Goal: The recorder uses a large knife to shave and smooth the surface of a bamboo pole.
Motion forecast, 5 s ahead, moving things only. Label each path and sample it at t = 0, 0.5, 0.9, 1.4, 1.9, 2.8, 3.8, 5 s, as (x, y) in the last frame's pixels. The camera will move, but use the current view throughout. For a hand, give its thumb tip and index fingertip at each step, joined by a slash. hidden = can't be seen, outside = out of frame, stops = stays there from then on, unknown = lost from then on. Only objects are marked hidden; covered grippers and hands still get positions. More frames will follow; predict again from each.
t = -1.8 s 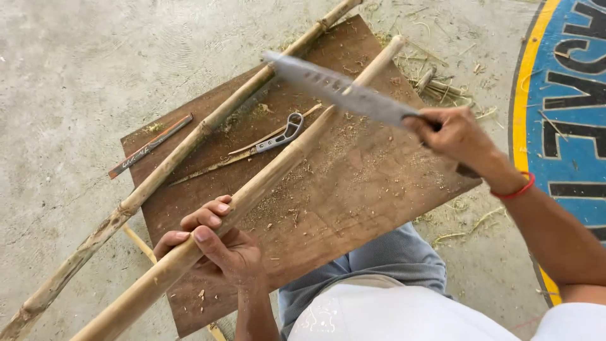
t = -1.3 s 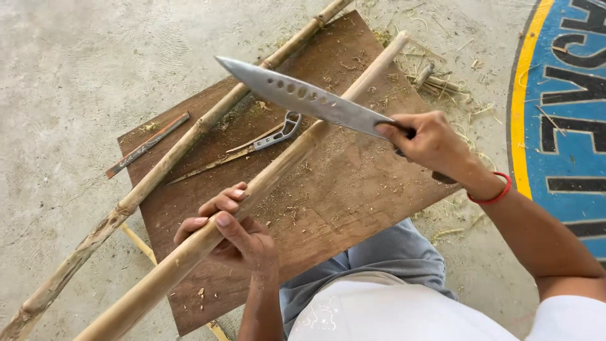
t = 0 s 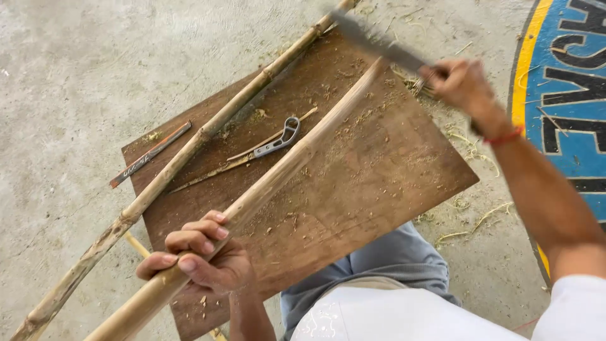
large knife with perforated blade: (402, 59) (414, 47) (392, 68) (354, 104) (367, 85) (417, 79) (386, 90) (393, 90)
smooth pale shaved bamboo pole: (270, 182) (256, 181) (270, 186) (277, 192) (261, 198) (267, 207) (264, 209) (262, 205)
left hand: (186, 260)/(172, 258) (166, 254)/(161, 249) (173, 261)/(169, 256) (170, 274)/(175, 270) (143, 294)/(156, 281) (132, 314)/(162, 296) (137, 314)/(159, 295) (128, 312)/(159, 291)
right hand: (423, 74)/(427, 77) (432, 62)/(442, 74) (414, 87)/(421, 98) (391, 122)/(391, 120) (411, 100)/(418, 105) (424, 89)/(427, 90) (416, 100)/(420, 94) (422, 102)/(425, 94)

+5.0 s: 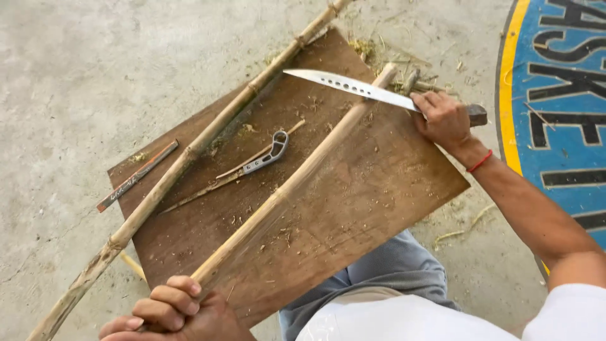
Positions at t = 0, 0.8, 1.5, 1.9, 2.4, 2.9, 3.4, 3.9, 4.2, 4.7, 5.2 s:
large knife with perforated blade: (383, 96) (416, 77) (386, 90) (415, 84) (373, 91) (419, 59) (351, 135) (448, 70) (365, 126) (401, 69) (419, 67)
smooth pale shaved bamboo pole: (254, 222) (257, 218) (266, 226) (263, 227) (276, 210) (276, 210) (284, 203) (265, 205) (280, 201) (271, 200) (265, 199)
left hand: outside/(149, 318) (104, 339)/(147, 319) (159, 328)/(180, 332) (157, 333)/(185, 332) (168, 319)/(198, 282) (170, 311)/(203, 281) (183, 295)/(207, 267) (156, 333)/(183, 280) (193, 305)/(212, 267) (182, 294)/(207, 266) (182, 311)/(191, 262)
right hand: (413, 107)/(416, 99) (424, 88)/(430, 92) (412, 104)/(418, 100) (423, 86)/(429, 93) (414, 122)/(415, 121) (432, 73)/(434, 78) (398, 155)/(393, 158) (462, 96)/(477, 98) (414, 147)/(416, 147) (425, 91)/(434, 92) (439, 83)/(450, 94)

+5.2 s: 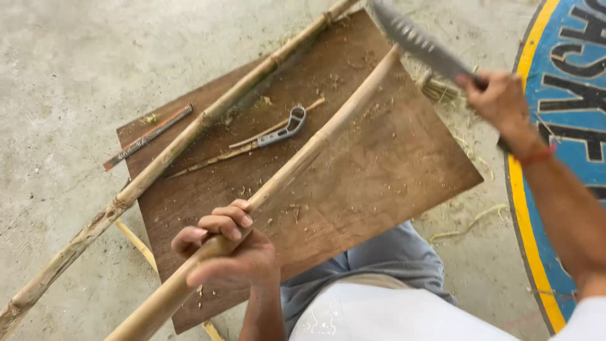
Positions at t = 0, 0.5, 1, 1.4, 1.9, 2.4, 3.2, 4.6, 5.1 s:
large knife with perforated blade: (440, 62) (439, 62) (453, 56) (378, 114) (373, 103) (368, 109) (388, 91) (448, 58) (399, 96)
smooth pale shaved bamboo pole: (281, 178) (288, 177) (286, 186) (292, 182) (292, 176) (281, 181) (278, 176) (301, 181) (318, 183)
left hand: (192, 282)/(202, 234) (205, 269)/(212, 237) (197, 265)/(212, 245) (188, 270)/(209, 253) (183, 266)/(203, 250) (182, 265)/(203, 248) (154, 262)/(183, 249) (217, 256)/(243, 249) (241, 293)/(261, 272)
right hand: (459, 80)/(468, 93) (455, 81)/(465, 92) (465, 77)/(468, 80) (420, 135)/(417, 132) (421, 126)/(422, 130) (414, 131)/(415, 130) (421, 109)/(426, 109) (463, 75)/(470, 86) (433, 117)/(430, 113)

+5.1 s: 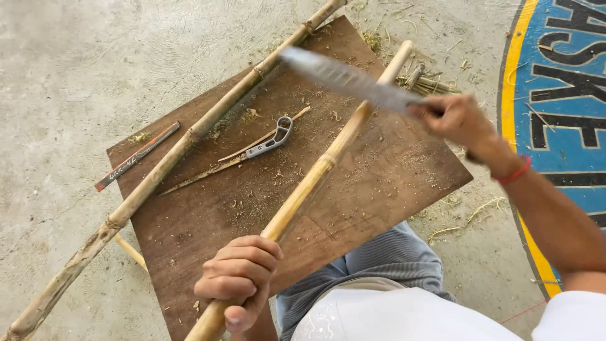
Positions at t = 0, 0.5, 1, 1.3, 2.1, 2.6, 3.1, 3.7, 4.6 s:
large knife with perforated blade: (382, 95) (362, 109) (383, 80) (394, 66) (395, 59) (427, 45) (354, 87) (400, 64) (363, 98)
smooth pale shaved bamboo pole: (301, 194) (283, 195) (280, 185) (273, 184) (270, 187) (269, 184) (285, 186) (311, 190) (307, 187)
left hand: (227, 317)/(251, 289) (182, 301)/(220, 287) (170, 276)/(213, 256) (172, 284)/(204, 237) (174, 286)/(206, 246) (167, 297)/(203, 245) (215, 265)/(240, 261) (249, 312)/(264, 292) (225, 314)/(244, 296)
right hand: (417, 113)/(414, 110) (403, 127)/(403, 126) (413, 96)/(416, 101) (422, 88)/(427, 92) (417, 77)/(427, 86) (435, 58)/(440, 67) (388, 103)/(392, 107) (423, 80)/(432, 91) (405, 115)/(401, 111)

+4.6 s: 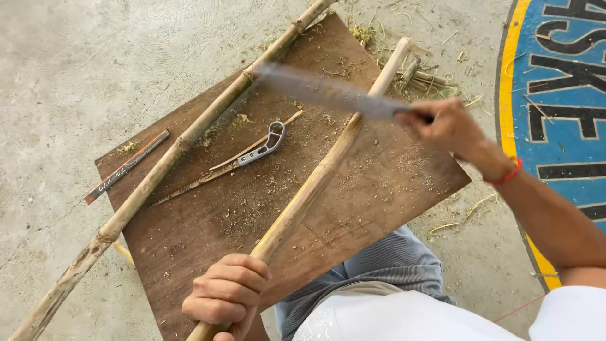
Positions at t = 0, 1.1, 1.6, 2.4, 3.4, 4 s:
large knife with perforated blade: (362, 103) (420, 48) (374, 81) (339, 100) (401, 51) (348, 118)
smooth pale shaved bamboo pole: (303, 200) (287, 193) (286, 190) (289, 193) (303, 185) (307, 188)
left hand: (219, 338)/(240, 314) (185, 284)/(222, 265) (185, 279)/(225, 257) (199, 323)/(240, 287) (199, 336)/(237, 302) (249, 294)/(243, 304)
right hand: (404, 120)/(401, 116) (437, 61)/(441, 64) (404, 99)/(404, 96) (383, 119)/(387, 123) (422, 68)/(426, 74) (387, 134)/(387, 136)

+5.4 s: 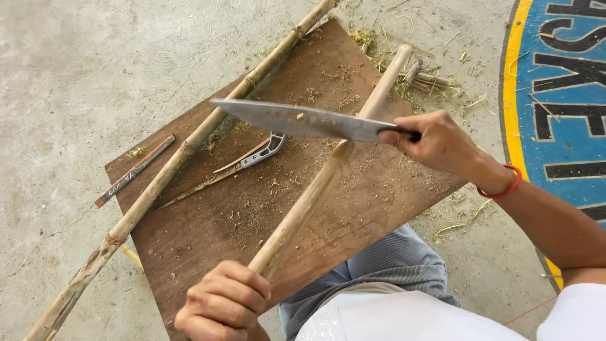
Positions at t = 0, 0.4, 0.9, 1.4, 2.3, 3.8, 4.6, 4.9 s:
large knife with perforated blade: (341, 126) (419, 51) (338, 137) (413, 49) (402, 74) (421, 69) (419, 50) (366, 112)
smooth pale shaved bamboo pole: (305, 204) (309, 199) (308, 203) (315, 212) (318, 214) (285, 192) (289, 209) (299, 216)
left hand: (238, 338)/(242, 327) outside/(238, 332) (242, 338)/(228, 332) outside outside (168, 291)/(212, 268) (197, 328)/(209, 325) (216, 336)/(221, 330)
right hand: (385, 142)/(386, 140) (434, 61)/(439, 71) (389, 151)/(389, 154) (429, 62)/(437, 70) (424, 90)/(428, 98) (432, 81)/(439, 97) (435, 61)/(445, 74) (400, 128)/(414, 131)

